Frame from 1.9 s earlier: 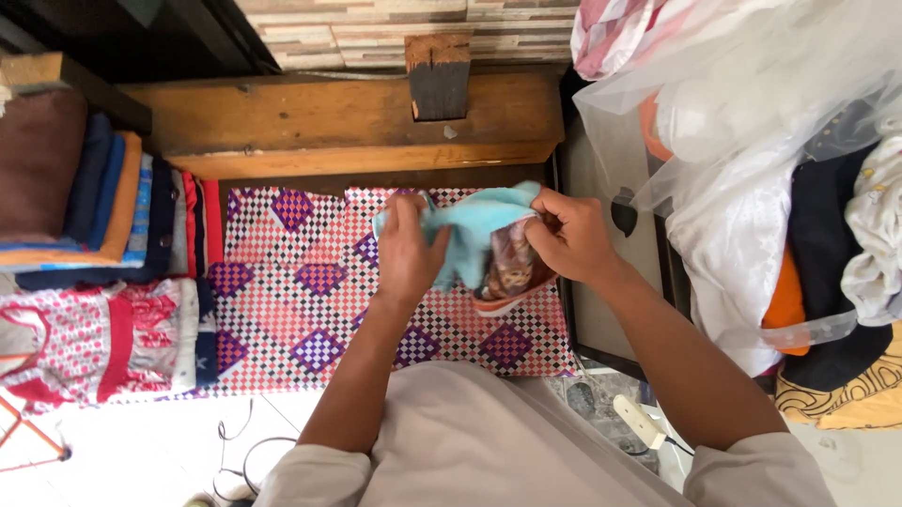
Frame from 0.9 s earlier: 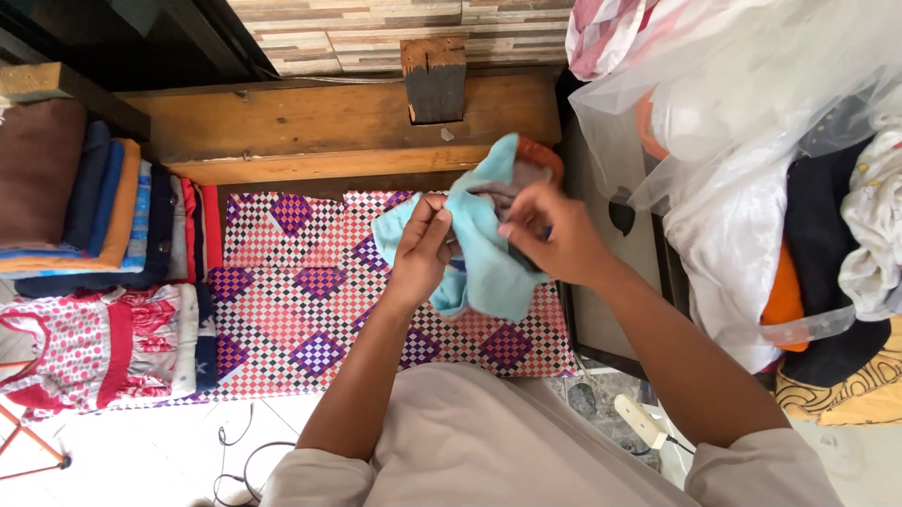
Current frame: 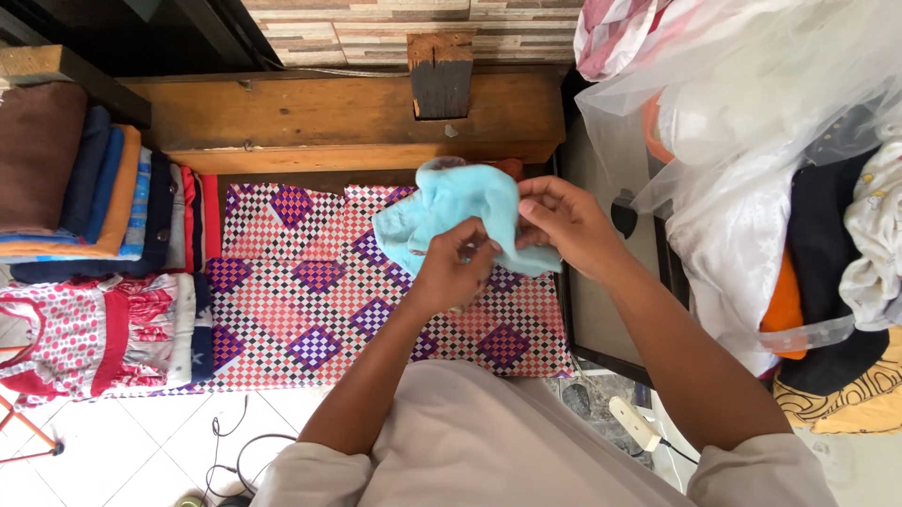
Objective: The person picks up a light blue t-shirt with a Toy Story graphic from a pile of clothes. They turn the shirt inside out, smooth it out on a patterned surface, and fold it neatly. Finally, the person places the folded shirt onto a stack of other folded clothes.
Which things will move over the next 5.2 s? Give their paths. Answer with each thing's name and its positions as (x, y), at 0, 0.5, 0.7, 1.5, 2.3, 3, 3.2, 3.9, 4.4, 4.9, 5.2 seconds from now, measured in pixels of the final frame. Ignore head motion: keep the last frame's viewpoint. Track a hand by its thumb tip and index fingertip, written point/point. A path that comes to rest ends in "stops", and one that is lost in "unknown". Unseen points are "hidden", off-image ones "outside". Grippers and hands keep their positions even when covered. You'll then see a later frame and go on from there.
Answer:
light blue Toy Story shirt: (465, 214) (467, 217) (460, 210) (468, 223) (471, 226) (456, 216) (454, 217) (457, 218) (467, 223) (489, 230) (494, 217)
left hand: (493, 241)/(492, 246) (476, 228)/(465, 230) (511, 261)/(495, 234) (462, 213)/(469, 225) (461, 231)/(452, 229) (458, 227)/(467, 209) (465, 231)/(478, 236) (477, 221)/(476, 200) (468, 227)/(473, 231) (439, 216)/(447, 177) (481, 245)/(472, 257)
right hand: (519, 205)/(516, 198) (508, 233)/(529, 234) (509, 234)/(510, 224) (528, 218)/(517, 209) (528, 224)/(528, 218) (509, 230)/(516, 163) (502, 260)/(492, 227) (494, 247)/(515, 209) (525, 209)/(520, 201) (557, 181)/(553, 173) (564, 176)/(562, 170)

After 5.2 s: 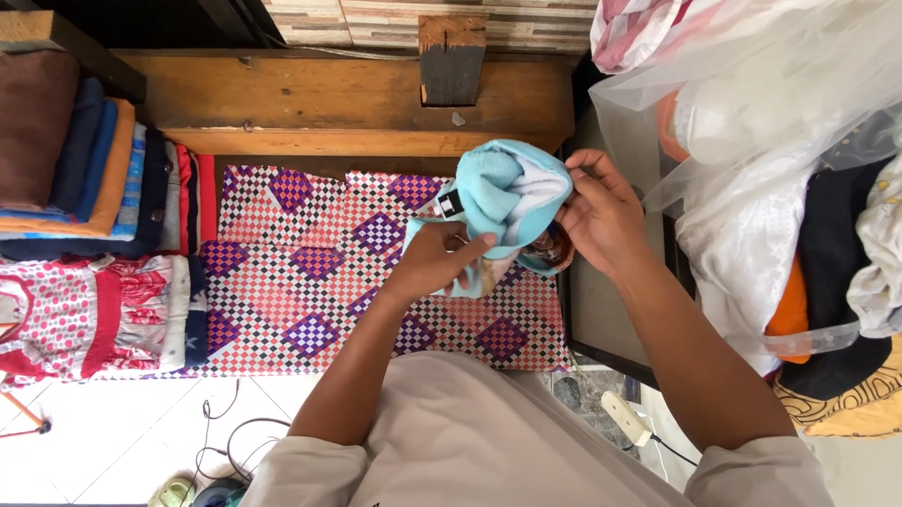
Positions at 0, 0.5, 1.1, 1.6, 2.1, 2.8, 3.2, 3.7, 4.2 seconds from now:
light blue Toy Story shirt: (500, 211) (490, 194) (490, 212) (494, 219) (489, 208) (474, 223) (439, 271) (485, 253) (409, 252)
left hand: (487, 240)/(476, 250) (421, 195)/(431, 187) (441, 208)/(444, 194) (423, 210)/(417, 211) (419, 214)/(417, 184) (396, 208)/(398, 192) (368, 263)/(364, 209) (401, 175)/(429, 147) (323, 242)/(289, 215)
right hand: (574, 172)/(572, 166) (551, 187)/(566, 169) (556, 181)/(535, 173) (574, 192)/(576, 186) (564, 198)/(544, 168) (541, 212)/(565, 221) (527, 263)/(552, 268) (603, 288)/(604, 312) (356, 346)/(359, 301)

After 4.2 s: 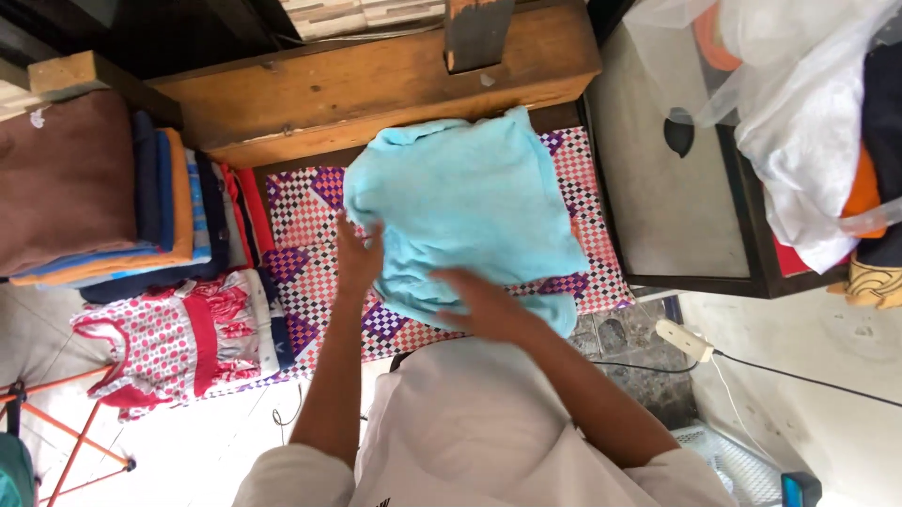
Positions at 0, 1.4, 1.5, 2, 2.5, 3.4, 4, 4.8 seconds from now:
light blue Toy Story shirt: (465, 218) (461, 236) (463, 233) (461, 230) (461, 225) (461, 229) (456, 229) (456, 236)
left hand: (383, 225)/(344, 207) (459, 224)/(441, 182) (459, 223)/(441, 181) (422, 192)/(405, 163) (427, 220)/(408, 184) (445, 277)/(421, 243) (403, 281)/(361, 257) (418, 274)/(405, 245)
right hand: (444, 313)/(436, 272) (538, 166)/(542, 176) (551, 156)/(548, 164) (542, 145)/(557, 132) (539, 171)/(562, 154) (567, 207)/(576, 207) (553, 256)/(569, 247) (514, 255)/(514, 233)

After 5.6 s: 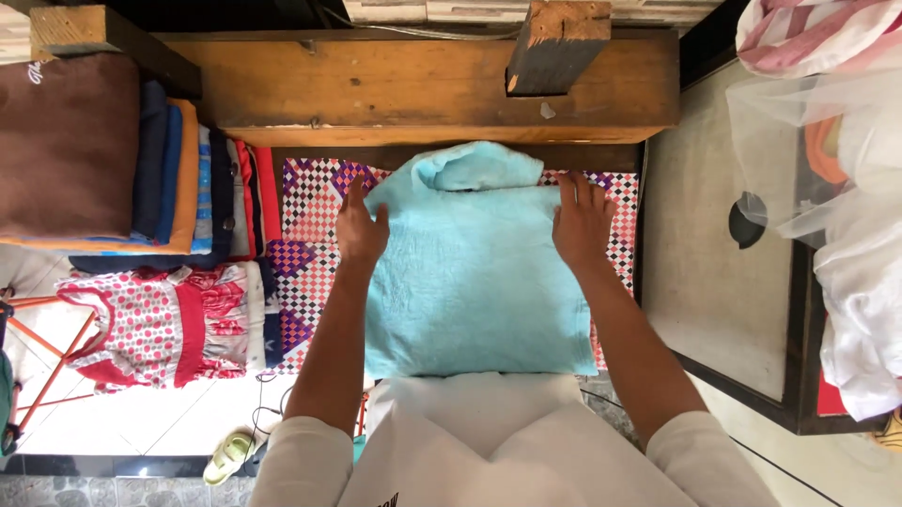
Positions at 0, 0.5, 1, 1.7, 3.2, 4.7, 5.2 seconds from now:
light blue Toy Story shirt: (476, 270) (474, 292) (466, 297) (467, 311) (468, 310) (469, 258) (476, 257)
left hand: (381, 210)/(364, 181) (379, 280)/(378, 266) (411, 228)/(401, 212) (435, 332)/(440, 293) (444, 272)/(437, 247) (399, 230)/(385, 211) (388, 194)/(382, 200)
right hand: (560, 211)/(561, 184) (576, 274)/(567, 265) (501, 298)/(504, 262) (472, 296)/(480, 271) (520, 275)/(526, 255) (554, 242)/(576, 215) (570, 220)/(597, 219)

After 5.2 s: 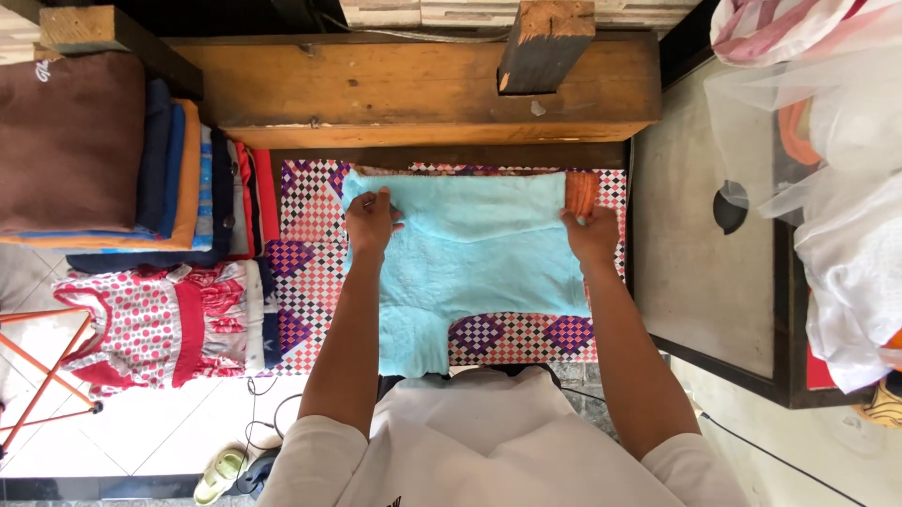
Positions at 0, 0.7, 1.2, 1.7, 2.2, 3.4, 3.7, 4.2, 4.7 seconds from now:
light blue Toy Story shirt: (472, 251) (475, 253) (471, 257) (466, 255) (473, 251) (467, 256) (465, 256) (454, 239) (454, 232)
left hand: (385, 190)/(379, 196) (381, 206)/(361, 196) (358, 190)/(355, 205) (389, 206)/(377, 197) (390, 203)/(388, 191) (382, 307)/(350, 295) (388, 317)/(372, 315) (353, 247)/(345, 247) (399, 291)/(379, 290)
right hand: (563, 213)/(589, 212) (563, 211)/(574, 209) (559, 219)/(585, 213) (552, 209)/(556, 192) (553, 195)/(564, 179) (536, 314)/(537, 299) (551, 312)/(551, 300) (569, 236)/(579, 228) (510, 281)/(513, 265)

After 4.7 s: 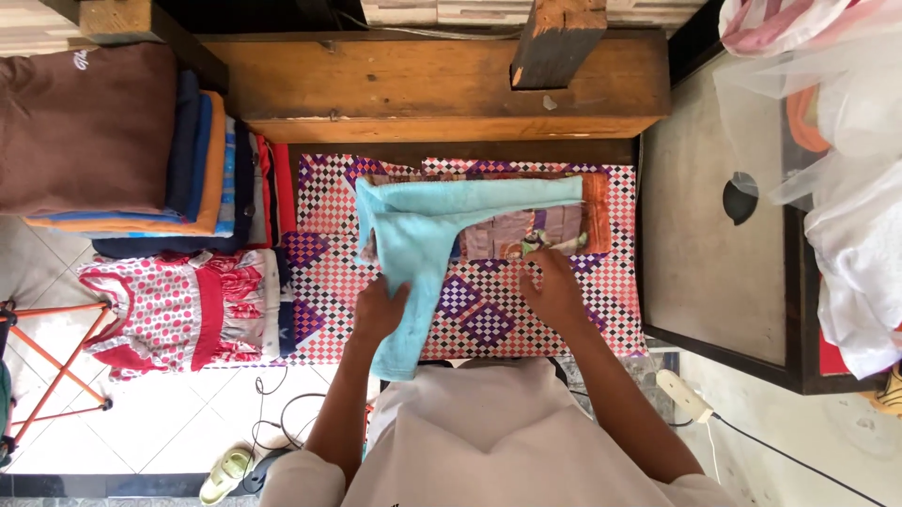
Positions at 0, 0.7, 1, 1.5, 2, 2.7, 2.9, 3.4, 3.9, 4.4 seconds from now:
light blue Toy Story shirt: (465, 225) (472, 219) (475, 211) (468, 206) (475, 211) (475, 220) (474, 220) (472, 220) (476, 220) (480, 220)
left hand: (411, 283)/(391, 283) (389, 209)/(406, 211) (431, 231)/(441, 222) (453, 226)/(457, 207) (403, 229)/(402, 233) (406, 231)/(393, 223) (402, 229)/(387, 206) (436, 250)/(411, 209) (458, 250)/(464, 199) (457, 216)/(441, 181)
right hand: (520, 273)/(523, 257) (517, 240)/(524, 226) (516, 180)/(527, 170) (467, 151)/(467, 141) (548, 217)/(562, 196) (550, 228)/(570, 219) (558, 226)/(579, 206) (563, 212)/(571, 201) (553, 211)/(564, 190) (544, 218)/(551, 191)

